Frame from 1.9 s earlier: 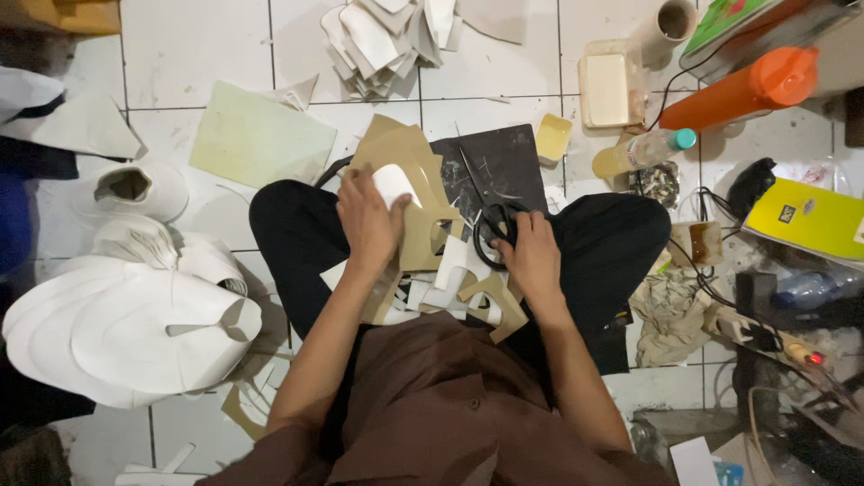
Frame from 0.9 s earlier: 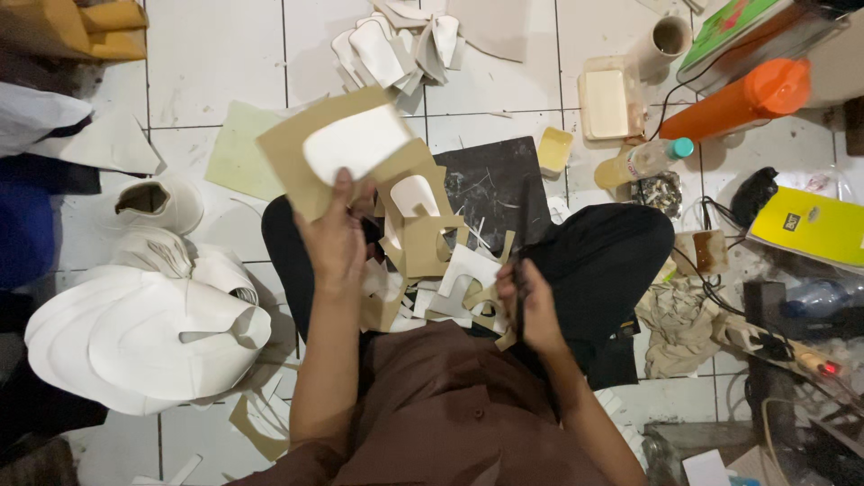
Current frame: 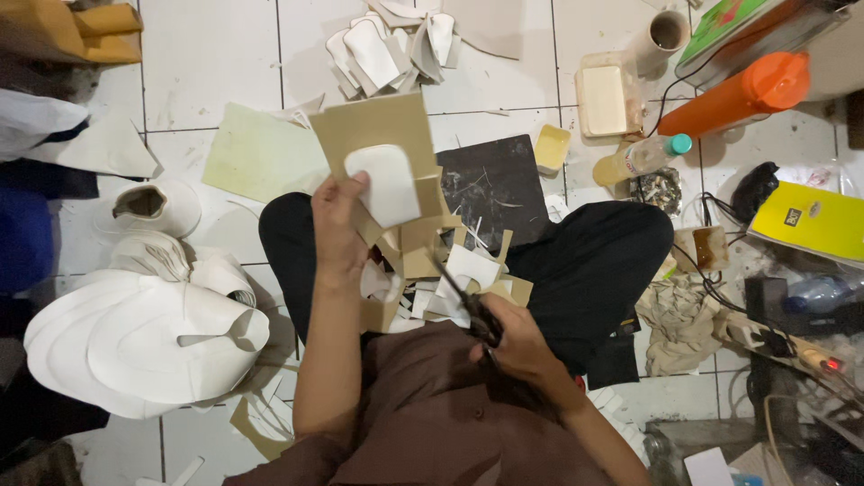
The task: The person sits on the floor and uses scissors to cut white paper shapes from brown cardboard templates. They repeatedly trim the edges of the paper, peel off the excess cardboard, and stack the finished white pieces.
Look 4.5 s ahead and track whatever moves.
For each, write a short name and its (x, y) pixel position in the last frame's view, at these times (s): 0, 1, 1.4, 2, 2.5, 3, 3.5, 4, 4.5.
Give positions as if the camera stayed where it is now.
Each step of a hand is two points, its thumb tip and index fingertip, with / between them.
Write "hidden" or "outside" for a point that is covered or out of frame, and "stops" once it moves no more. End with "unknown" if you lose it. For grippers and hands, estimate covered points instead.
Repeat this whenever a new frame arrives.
black scissors: (471, 302) (493, 283) (477, 289) (493, 294) (492, 289) (496, 287) (495, 286) (489, 295) (493, 289)
white paper shape with cardboard backing: (382, 180) (397, 203) (416, 228) (462, 256) (460, 258) (466, 264) (462, 264) (431, 254) (436, 231)
left hand: (360, 178)/(356, 172) (407, 192)/(396, 180) (422, 214)/(417, 200) (472, 237)/(456, 228) (475, 242)/(461, 233) (482, 230)/(471, 238) (479, 234)/(468, 242) (455, 240)/(445, 236) (395, 179)/(438, 182)
right hand: (460, 354)/(480, 314) (487, 332)/(490, 303) (480, 328)/(472, 315) (492, 307)/(477, 316) (501, 311)/(474, 323) (495, 301)/(472, 319) (498, 307)/(472, 316) (507, 315)/(485, 332) (510, 304)/(484, 328)

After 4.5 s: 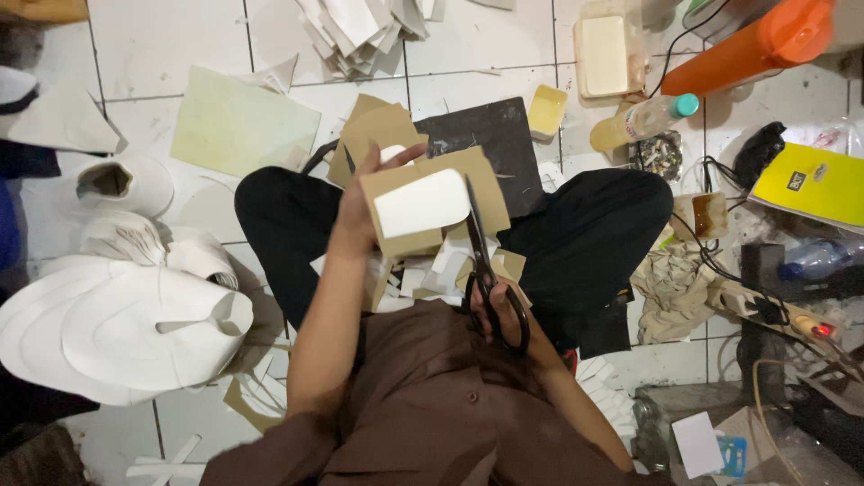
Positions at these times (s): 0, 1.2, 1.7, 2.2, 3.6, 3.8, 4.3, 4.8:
black scissors: (483, 266) (481, 262) (472, 268) (471, 275) (467, 272) (472, 260) (483, 218) (482, 189)
white paper shape with cardboard backing: (423, 204) (426, 199) (412, 175) (408, 157) (417, 172) (412, 167) (407, 176) (372, 163)
left hand: (376, 149)/(423, 150) (434, 200)/(416, 191) (415, 174)/(399, 162) (434, 156)/(408, 146) (441, 175)/(420, 159) (429, 169)/(410, 154) (413, 174)/(402, 158) (384, 164)/(368, 143)
right hand: (500, 283)/(474, 306) (500, 275)/(467, 294) (485, 280)/(467, 304) (477, 289)/(469, 310) (475, 288)/(467, 305) (477, 278)/(469, 303) (484, 237)/(511, 227) (445, 253)/(454, 234)

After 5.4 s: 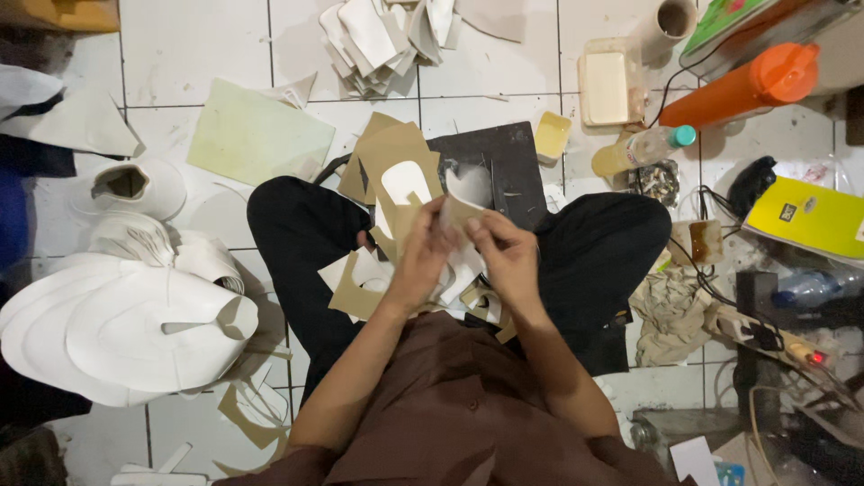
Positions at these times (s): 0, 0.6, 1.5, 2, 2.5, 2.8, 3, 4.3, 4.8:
white paper shape with cardboard backing: (459, 213) (447, 236) (459, 272) (443, 245) (439, 241) (443, 242) (446, 242) (453, 252) (452, 245)
brown cardboard offcut: hidden (483, 212) (461, 231) hidden hidden hidden hidden hidden hidden
left hand: (462, 232)/(451, 199) (440, 212)/(451, 209) (470, 275)/(468, 274) (448, 224)/(443, 224) (443, 224)/(444, 226) (449, 224)/(448, 225) (448, 225)/(451, 218) (464, 233)/(464, 240) (459, 240)/(476, 242)
right hand: (467, 224)/(466, 229) (489, 202)/(494, 212) (459, 211)/(462, 221) (483, 234)/(481, 223) (469, 241)/(472, 234) (481, 237)/(474, 233) (477, 241)/(479, 232) (474, 234)/(469, 227) (479, 226)/(478, 221)

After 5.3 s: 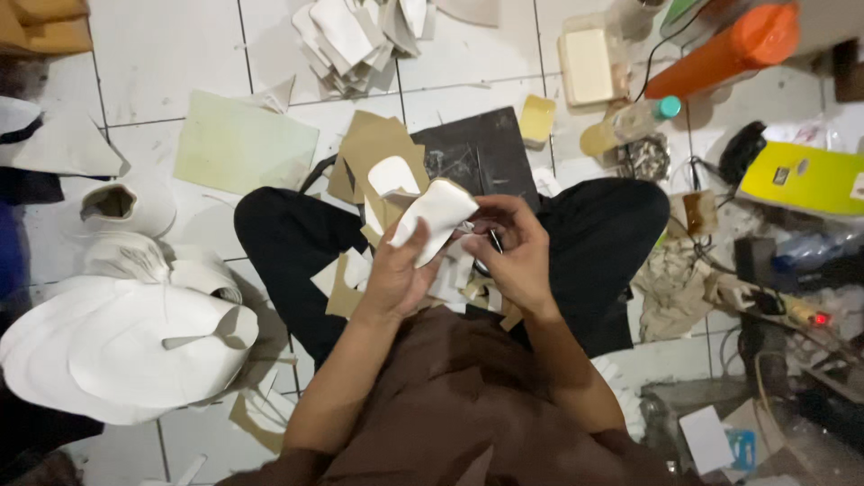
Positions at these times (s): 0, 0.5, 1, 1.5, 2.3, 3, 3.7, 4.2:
white paper shape with cardboard backing: (433, 220) (435, 228) (437, 228) (443, 238) (441, 228) (439, 235) (453, 263) (457, 265)
left hand: (425, 217)/(436, 205) (435, 226)/(437, 212) (441, 217)/(435, 216) (459, 232)/(456, 245) (426, 221)/(435, 209) (431, 221)/(443, 207) (439, 234)/(443, 236) (441, 229)/(437, 233)
right hand: (461, 237)/(481, 200) (464, 216)/(465, 219) (452, 222)/(460, 202) (471, 212)/(466, 222) (469, 212)/(473, 213) (470, 215)/(473, 224) (458, 239)/(465, 238) (466, 226)/(473, 226)

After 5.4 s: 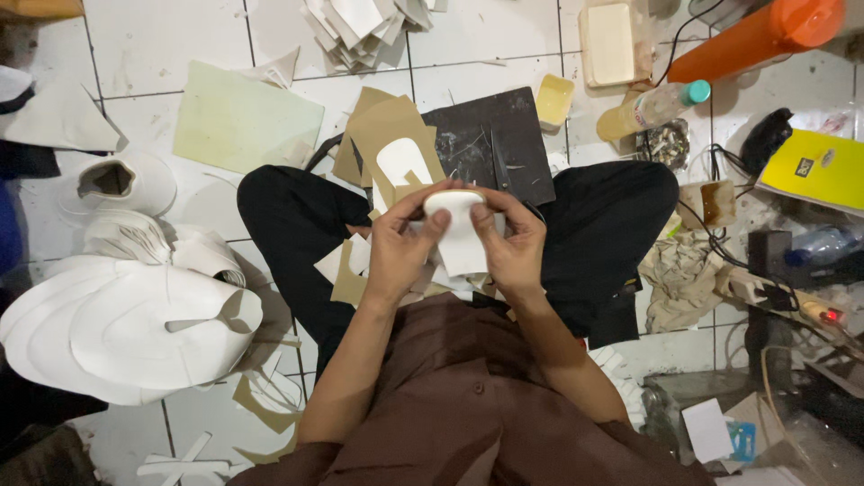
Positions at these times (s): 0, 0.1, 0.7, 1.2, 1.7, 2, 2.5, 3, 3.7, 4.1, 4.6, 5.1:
white paper shape with cardboard backing: (458, 231) (454, 228) (454, 251) (458, 234) (457, 229) (457, 221) (454, 244) (455, 260) (449, 245) (460, 243) (452, 245) (447, 254)
left hand: (461, 206)/(456, 185) (448, 208)/(445, 203) (449, 209)/(450, 203) (464, 228)/(450, 206) (440, 209)/(442, 209) (451, 210)/(447, 178) (444, 214)/(443, 205) (454, 218)/(458, 214) (445, 223)/(440, 220) (452, 229)/(448, 228) (453, 220)/(448, 217) (455, 229)/(450, 226)
right hand: (471, 204)/(471, 195) (464, 209)/(467, 204) (476, 209)/(470, 211) (457, 216)/(473, 186) (472, 206)/(480, 192) (472, 203)/(479, 191) (463, 212)/(468, 209) (459, 217)/(469, 203) (451, 235)/(464, 204) (463, 228)/(475, 206) (453, 228)/(462, 207) (454, 230)/(463, 220)

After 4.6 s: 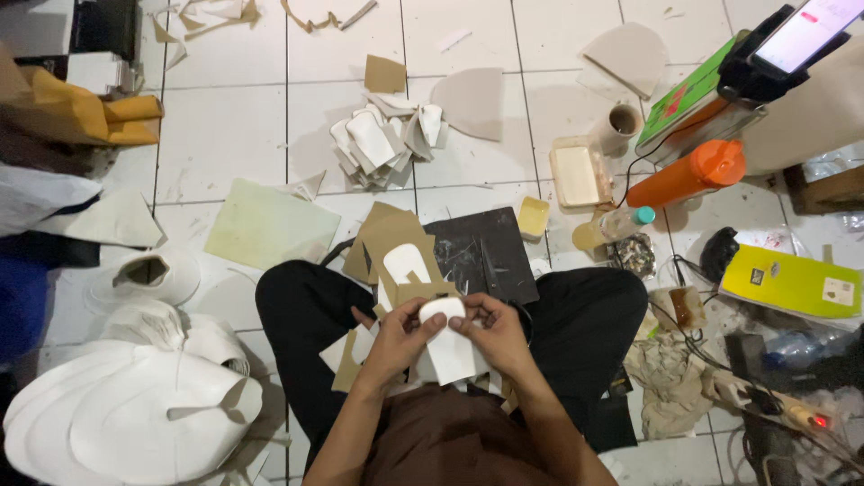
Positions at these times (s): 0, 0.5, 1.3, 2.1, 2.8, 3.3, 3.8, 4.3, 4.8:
white paper shape with cardboard backing: (448, 339) (443, 346) (451, 352) (455, 356) (446, 348) (451, 338) (457, 324) (466, 304) (454, 248)
left hand: (449, 316)/(445, 313) (451, 322)/(446, 320) (440, 324)/(440, 336) (454, 333)/(461, 333) (438, 317)/(441, 319) (436, 303)/(441, 304) (448, 311)/(440, 301) (467, 317)/(455, 297) (448, 280)/(437, 271)
right hand: (449, 323)/(457, 304) (450, 325)/(458, 316) (457, 321)/(463, 323) (461, 320)/(463, 323) (453, 326)/(460, 318) (458, 302)/(464, 302) (461, 312)/(475, 290) (478, 287)/(488, 269) (461, 281)/(471, 268)

